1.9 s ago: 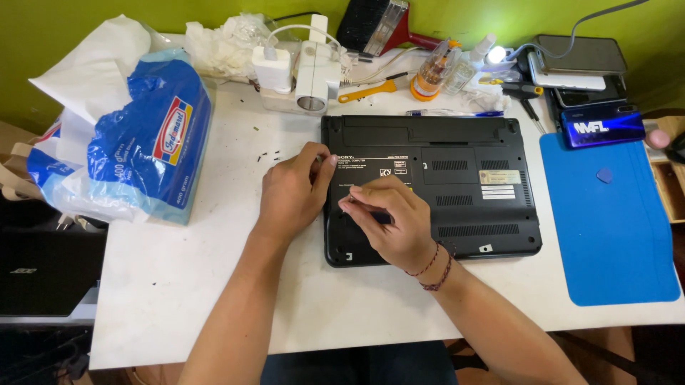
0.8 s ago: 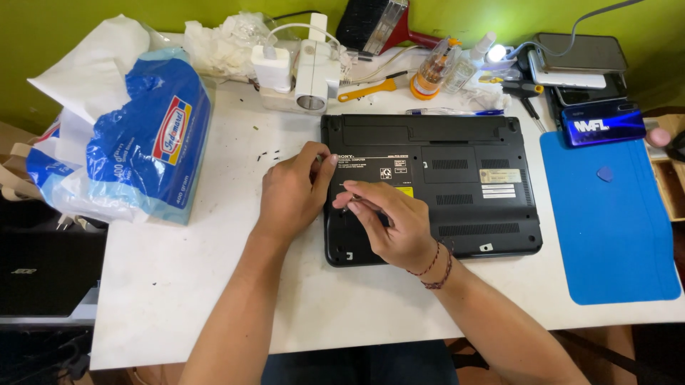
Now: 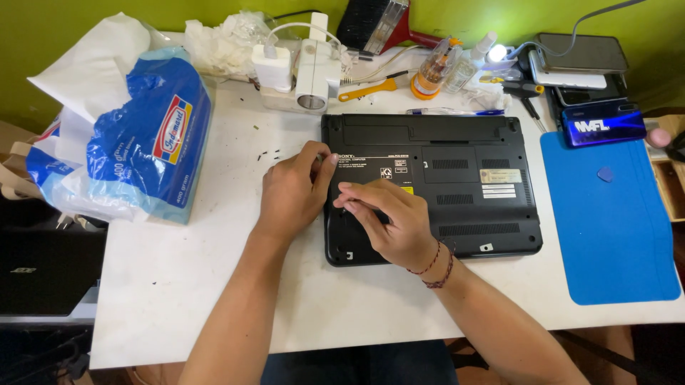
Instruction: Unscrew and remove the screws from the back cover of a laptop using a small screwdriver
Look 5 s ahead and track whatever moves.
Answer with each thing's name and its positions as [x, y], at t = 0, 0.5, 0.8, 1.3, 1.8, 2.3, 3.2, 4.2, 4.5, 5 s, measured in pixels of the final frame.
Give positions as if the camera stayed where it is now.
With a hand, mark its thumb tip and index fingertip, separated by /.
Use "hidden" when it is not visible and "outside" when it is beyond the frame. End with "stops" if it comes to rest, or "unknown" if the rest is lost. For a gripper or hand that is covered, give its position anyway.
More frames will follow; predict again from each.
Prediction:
small silver screwdriver: [349, 200] [347, 200] [347, 201] [353, 201] [385, 168] [392, 163] [442, 147] [450, 185] [443, 186] [447, 180]
left hand: [333, 158]/[328, 161] [334, 157]/[327, 160] [334, 158]/[327, 160] [335, 157]/[328, 161] [356, 191]/[351, 166] [296, 148]/[295, 144] [353, 180]/[343, 153] [371, 198]/[364, 158] stops
right hand: [349, 199]/[342, 190] [349, 202]/[346, 194] [347, 204]/[344, 196] [355, 199]/[346, 185] [397, 172]/[401, 156] [401, 167]/[408, 152] [451, 138]/[463, 118] [440, 183]/[461, 186] [436, 184]/[453, 189] [444, 178]/[441, 178]

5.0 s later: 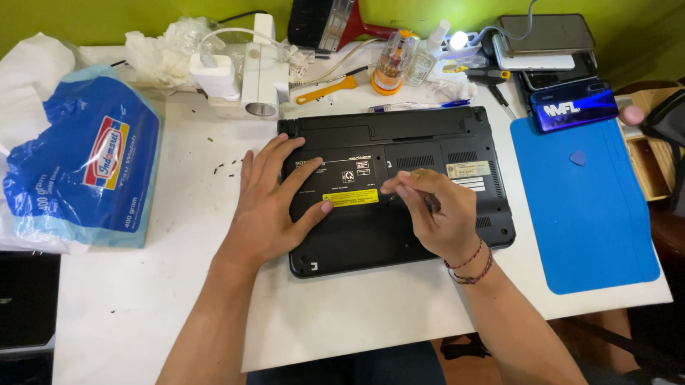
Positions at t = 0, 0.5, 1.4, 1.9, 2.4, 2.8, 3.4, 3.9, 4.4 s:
right hand: [399, 180]/[396, 180] [394, 184]/[392, 181] [402, 190]/[398, 182] [394, 193]/[392, 184] [417, 183]/[411, 174] [403, 187]/[407, 178] [403, 186]/[406, 180] [401, 188]/[394, 182] [402, 193]/[404, 178]

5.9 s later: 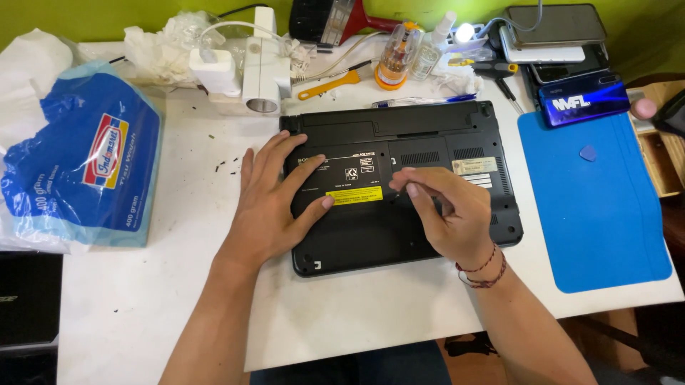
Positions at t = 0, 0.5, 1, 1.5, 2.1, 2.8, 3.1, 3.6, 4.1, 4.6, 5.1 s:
small silver screwdriver: [406, 185] [408, 184] [410, 186] [411, 186] [403, 186] [411, 178] [408, 179] [405, 180] [407, 165] [413, 150] [385, 135]
left hand: [332, 200]/[322, 162] [331, 200]/[322, 162] [331, 200]/[323, 162] [332, 200]/[322, 163] [334, 210]/[326, 167] [361, 212]/[360, 204] [357, 202]/[354, 202] [228, 152]/[225, 160] [230, 148]/[231, 149] [274, 154]/[270, 156] [277, 156]/[272, 158]
right hand: [409, 181]/[403, 174] [407, 185]/[407, 169] [416, 182]/[417, 169] [418, 183]/[419, 171] [410, 191]/[423, 186] [420, 178]/[437, 173] [416, 179]/[435, 175] [416, 180]/[434, 174] [425, 165]/[438, 164] [424, 143]/[434, 142] [377, 132]/[376, 123]

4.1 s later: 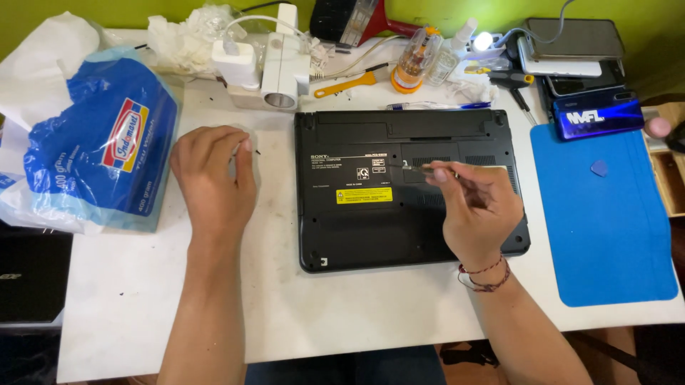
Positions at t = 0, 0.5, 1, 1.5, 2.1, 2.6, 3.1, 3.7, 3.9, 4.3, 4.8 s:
small silver screwdriver: [422, 168] [429, 153] [403, 136] [406, 138] [423, 143] [323, 243] [301, 266] [306, 260] [308, 260] [306, 267] [303, 261]
left hand: [247, 140]/[248, 141] [289, 149]/[286, 151] [293, 150]/[288, 152] [295, 151]/[288, 152] [299, 154]/[292, 153] [323, 176]/[309, 151] [325, 178]/[311, 152] [325, 181]/[318, 164] [298, 232]/[315, 202] [319, 269]/[325, 222] [317, 271]/[323, 222]
right hand: [440, 168]/[454, 169] [440, 147]/[450, 146] [395, 133]/[395, 123] [405, 132]/[405, 117] [431, 134]/[442, 111] [321, 245]/[322, 226] [300, 269]/[292, 270] [304, 260]/[301, 260] [306, 259]/[303, 261] [302, 265]/[299, 268] [310, 262]/[300, 258]

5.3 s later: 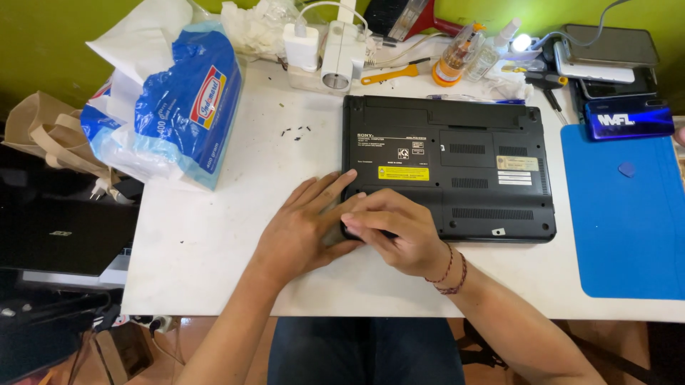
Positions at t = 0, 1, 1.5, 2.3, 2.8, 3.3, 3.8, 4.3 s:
small silver screwdriver: [351, 222] [356, 218] [352, 223] [367, 214] [368, 206] [408, 174] [422, 177] [389, 210]
tiny black screw: hidden hidden hidden [356, 222] [350, 211] [326, 175] [304, 142] [304, 142]
left hand: [355, 241]/[362, 196] [355, 242]/[365, 196] [355, 240]/[363, 196] [356, 242]/[365, 195] [347, 217]/[349, 207] [313, 156]/[313, 159] [307, 156]/[308, 151] [362, 197]/[366, 168]
right hand: [353, 223]/[343, 214] [357, 218]/[351, 204] [353, 224]/[348, 215] [371, 214]/[368, 200] [376, 205]/[375, 196] [416, 175]/[420, 163] [427, 174]/[437, 155] [389, 211]/[395, 194]

